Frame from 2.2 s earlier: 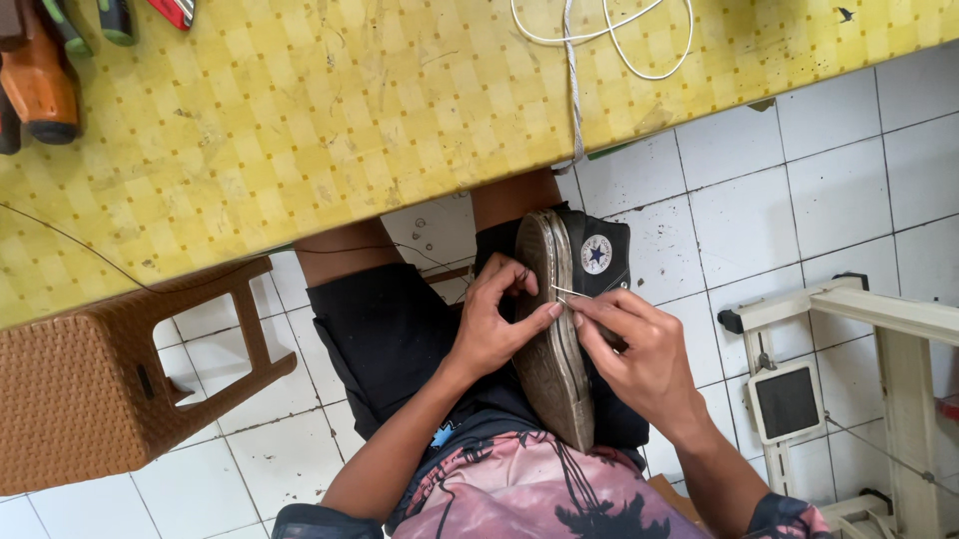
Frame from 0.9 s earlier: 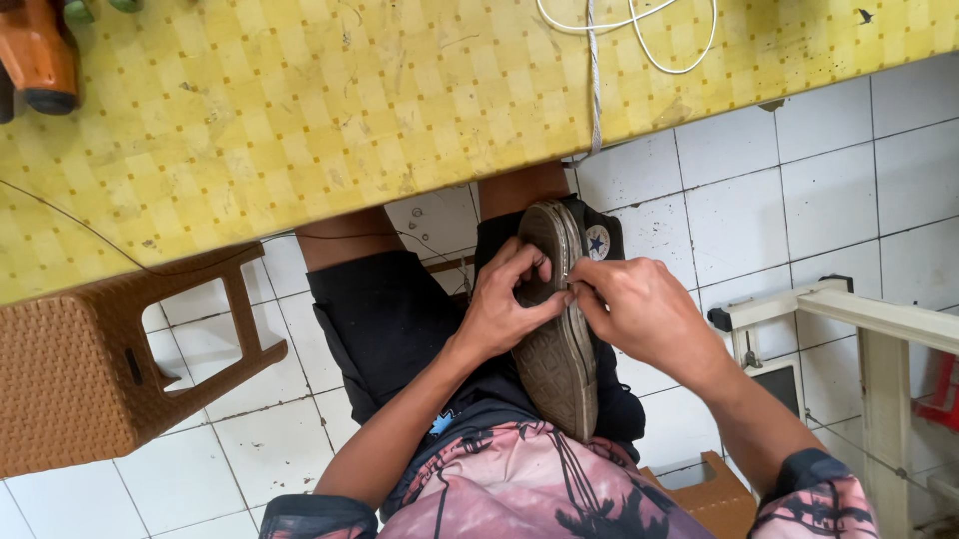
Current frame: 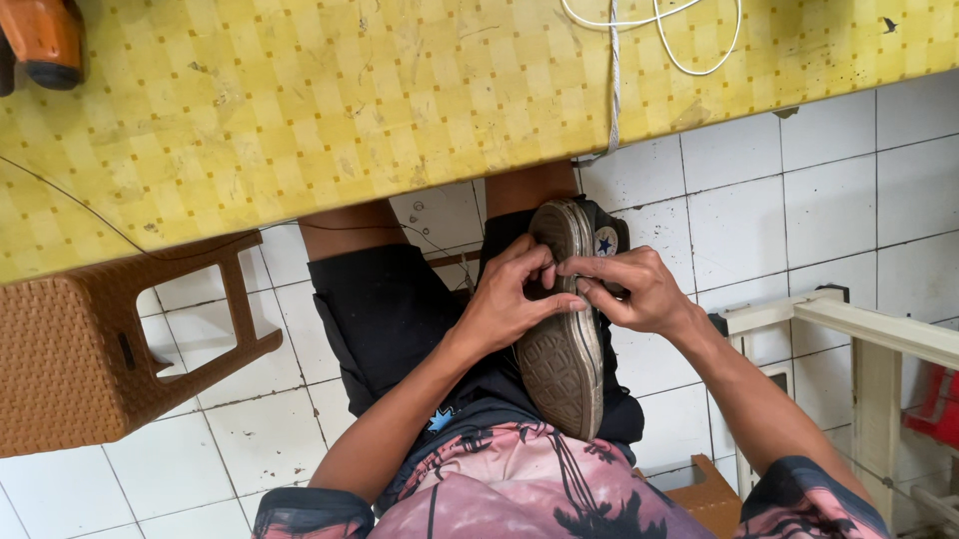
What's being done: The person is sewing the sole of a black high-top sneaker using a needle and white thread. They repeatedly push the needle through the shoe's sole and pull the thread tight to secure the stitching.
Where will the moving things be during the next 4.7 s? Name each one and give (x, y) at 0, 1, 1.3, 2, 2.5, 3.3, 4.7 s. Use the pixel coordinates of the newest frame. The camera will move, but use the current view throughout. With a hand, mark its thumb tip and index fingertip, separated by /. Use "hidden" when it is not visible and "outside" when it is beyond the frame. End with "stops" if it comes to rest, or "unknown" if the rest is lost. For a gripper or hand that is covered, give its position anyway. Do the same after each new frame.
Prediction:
wooden-handled stitching awl: (608, 287) (601, 290) (602, 294) (605, 301) (616, 312) (663, 313) (627, 298)
left hand: (584, 306)/(547, 286) (570, 275)/(571, 275) (584, 309)/(579, 308) (570, 291)/(570, 287) (577, 310)/(571, 299) (587, 311)/(558, 286) (581, 322)/(534, 321)
right hand: (581, 277)/(555, 267) (611, 289)/(602, 292) (606, 286)/(605, 298) (586, 285)/(568, 269) (602, 286)/(586, 286) (638, 300)/(660, 297) (592, 288)/(583, 287)

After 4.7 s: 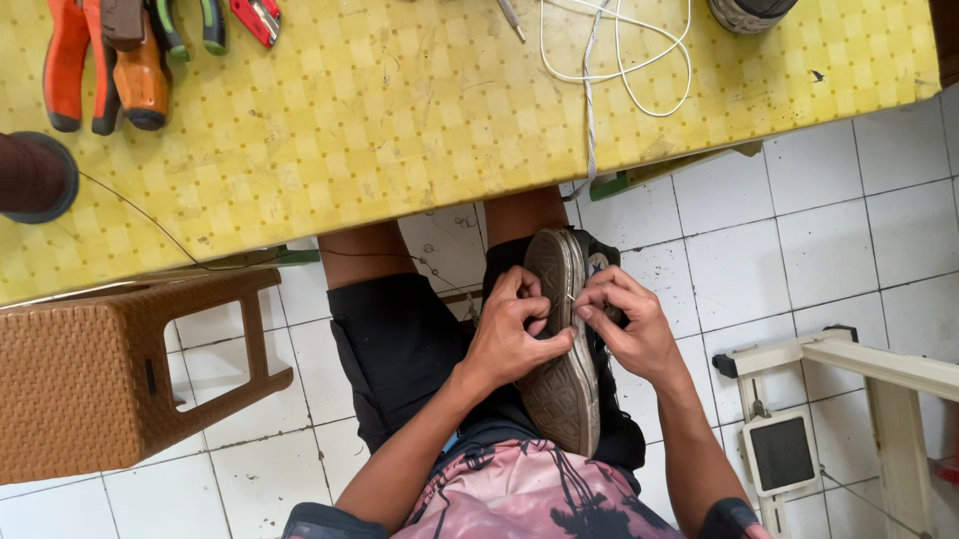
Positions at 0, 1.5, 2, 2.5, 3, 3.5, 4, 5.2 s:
wooden-handled stitching awl: (611, 311) (616, 327) (619, 329) (604, 333) (653, 355) (684, 336) (605, 368) (573, 354)
white stitching thread: (578, 299) (577, 302) (582, 307) (574, 300) (594, 330) (588, 319) (565, 326) (555, 311)
left hand: (571, 334)/(528, 335) (576, 320)/(540, 312) (575, 316)/(541, 318) (563, 308)/(531, 328) (538, 303)/(518, 327) (548, 295)/(528, 322) (546, 293)/(526, 310) (542, 308)/(544, 299)
right hand: (580, 303)/(571, 303) (601, 307)/(596, 333) (596, 311)/(591, 332) (584, 304)/(580, 299) (616, 363)/(628, 373) (675, 330)/(669, 310) (565, 371)/(590, 386) (545, 329)/(577, 367)

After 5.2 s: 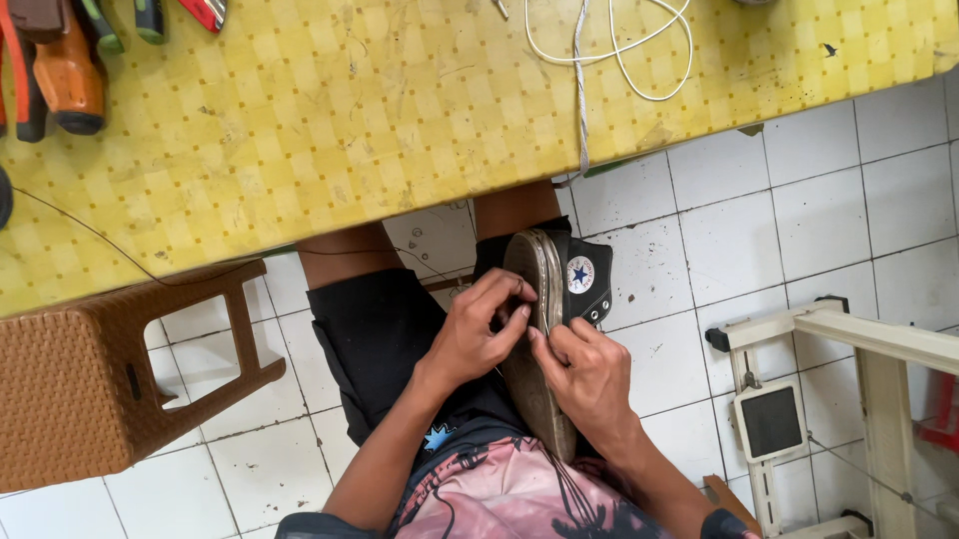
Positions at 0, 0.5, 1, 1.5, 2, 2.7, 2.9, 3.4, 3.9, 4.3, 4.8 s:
wooden-handled stitching awl: (563, 355) (561, 347) (564, 348) (649, 317) (601, 332) (596, 329) (594, 331) (585, 312) (591, 306) (586, 305) (577, 303)
white stitching thread: (544, 311) (543, 313) (551, 321) (579, 280) stops
left hand: (530, 308)/(532, 298) (530, 308)/(526, 307) (533, 308)/(525, 312) (553, 334)/(524, 305) (553, 324)/(526, 301) (547, 315)/(524, 299) (550, 306)/(527, 294) (553, 312)/(528, 293) (558, 310)/(531, 293) (559, 308)/(534, 290) (522, 317)/(520, 321)
right hand: (533, 330)/(568, 368) (532, 327)/(570, 360) (532, 329)/(572, 358) (626, 307)/(617, 279) (570, 318)/(559, 313) (572, 313)/(558, 311) (573, 311)/(560, 311) (575, 309)/(571, 307) (569, 300)/(542, 290) (560, 299)/(546, 292) (582, 306)/(588, 308)

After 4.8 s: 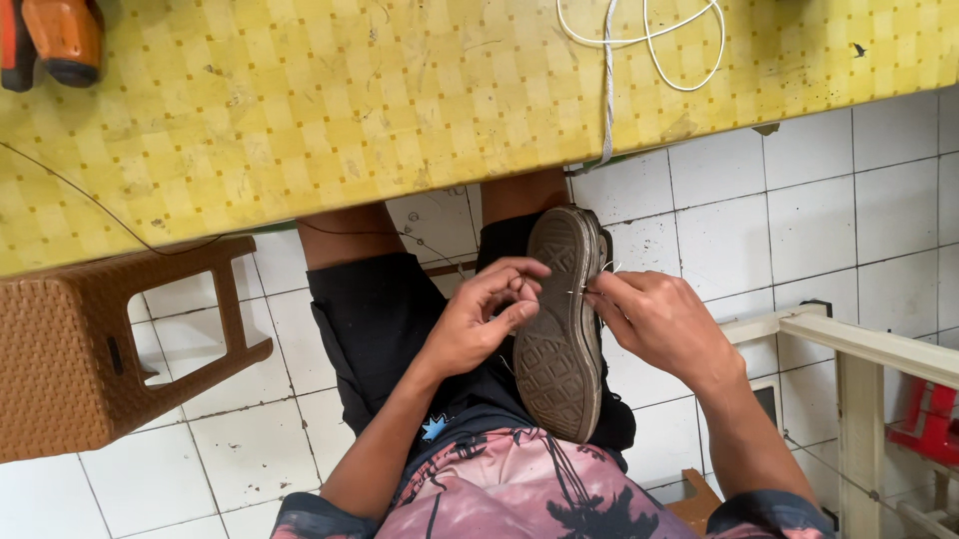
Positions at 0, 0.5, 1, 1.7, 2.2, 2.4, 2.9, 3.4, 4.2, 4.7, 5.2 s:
black high-top sneaker: (565, 322) (569, 324) (573, 324) (574, 323) (572, 325) (571, 325) (570, 324) (566, 325) (560, 312) (525, 323) (478, 300)
wooden-handled stitching awl: (590, 293) (592, 295) (600, 308) (640, 324) (626, 320) (624, 309) (613, 304) (619, 324) (618, 309) (555, 331) (529, 285)
white stitching thread: (602, 269) (602, 269) (602, 269) (609, 274) (608, 284) (602, 292) (593, 293) (584, 294) (583, 296) hidden hidden
dark brown thread: (364, 232) (368, 229) (370, 231) (370, 229) (368, 230) (367, 231) (368, 230) (365, 231) (371, 217) (244, 225) (180, 253)
left hand: (536, 305)/(533, 309) (567, 300)/(568, 299) (591, 331)/(569, 316) (584, 325)/(544, 322) (582, 329)/(539, 327) (579, 327)/(538, 323) (580, 321)/(536, 314) (570, 313)/(536, 300) (559, 295)/(527, 286) (521, 321)/(477, 324) (470, 270)/(421, 278)
right hand: (595, 297)/(602, 300) (604, 299)/(595, 302) (596, 293)/(592, 299) (613, 316)/(621, 308) (600, 315)/(591, 285) (585, 295)/(580, 288) (580, 290)/(576, 295) (589, 311)/(593, 329) (580, 305)/(584, 278) (531, 299)/(518, 303) (478, 236)/(461, 235)

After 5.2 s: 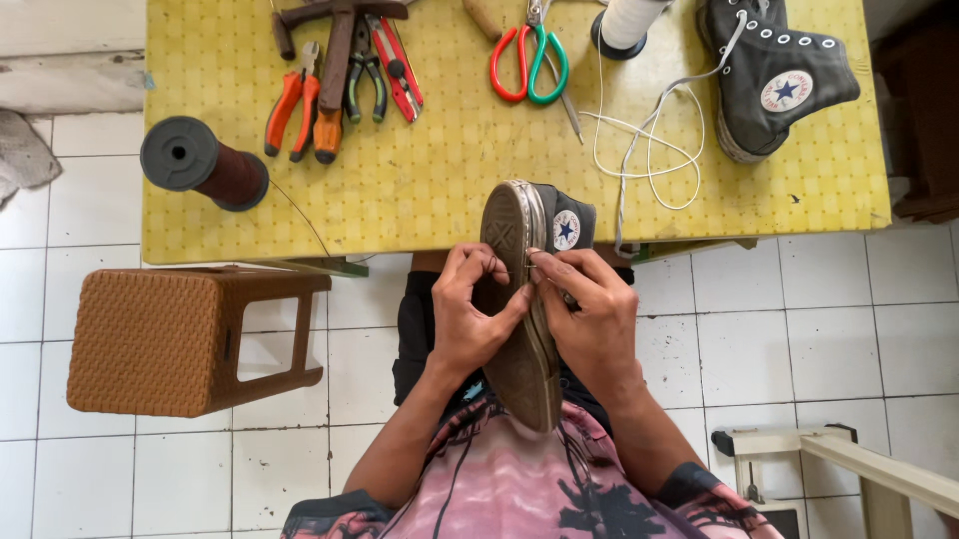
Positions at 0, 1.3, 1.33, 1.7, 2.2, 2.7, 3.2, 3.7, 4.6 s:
black high-top sneaker: (533, 299) (535, 242) (537, 242) (537, 248) (539, 242) (541, 242) (538, 235) stops
wooden-handled stitching awl: (563, 292) (760, 287) (741, 274) (572, 266) (550, 245) (558, 260) (550, 258) (551, 254) (560, 253)
white stitching thread: hidden (574, 264) (573, 258) (537, 228) (542, 197) (537, 235) (528, 229) stops
dark brown thread: (352, 259) (331, 252) stops
left hand: (530, 284)/(502, 285) (517, 228)/(490, 233) (517, 228)/(490, 233) (501, 210)/(487, 236) (508, 212)/(490, 234) (440, 147)/(455, 152) (510, 225)/(509, 218) (439, 208)/(441, 240) (521, 215)/(512, 220)
right hand: (539, 263)/(532, 260) (749, 289)/(763, 257) (723, 276)/(732, 245) (556, 260)/(558, 268) (510, 243)/(531, 181) (513, 248)/(547, 253) (508, 237)/(550, 262) (508, 233)/(555, 258) (515, 233)/(552, 252)

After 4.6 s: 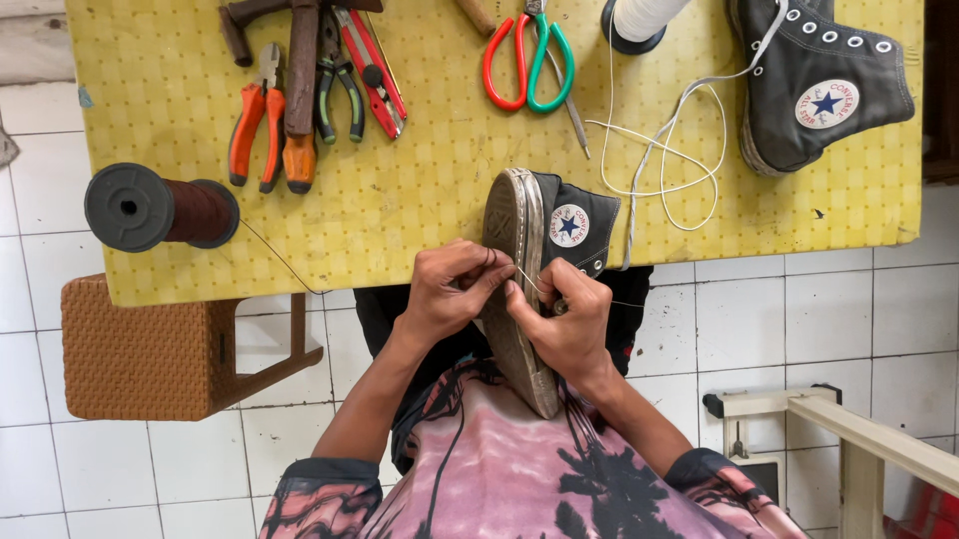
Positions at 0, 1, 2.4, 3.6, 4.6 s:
black high-top sneaker: (539, 284) (525, 293) (528, 267) stops
wooden-handled stitching awl: (557, 305) (556, 298) (590, 305) (566, 279) (556, 264)
white stitching thread: (527, 279) (515, 269) (574, 241) (574, 241) hidden
dark brown thread: (318, 292) (283, 295) stops
left hand: (515, 266)/(505, 273) (527, 325)/(484, 259) (522, 288)/(499, 261) (528, 284)/(510, 260) (531, 285)/(513, 262)
right hand: (509, 282)/(549, 304) (510, 279)/(523, 278) (556, 293)/(542, 277) (543, 268)/(536, 273) (529, 262)/(516, 243)

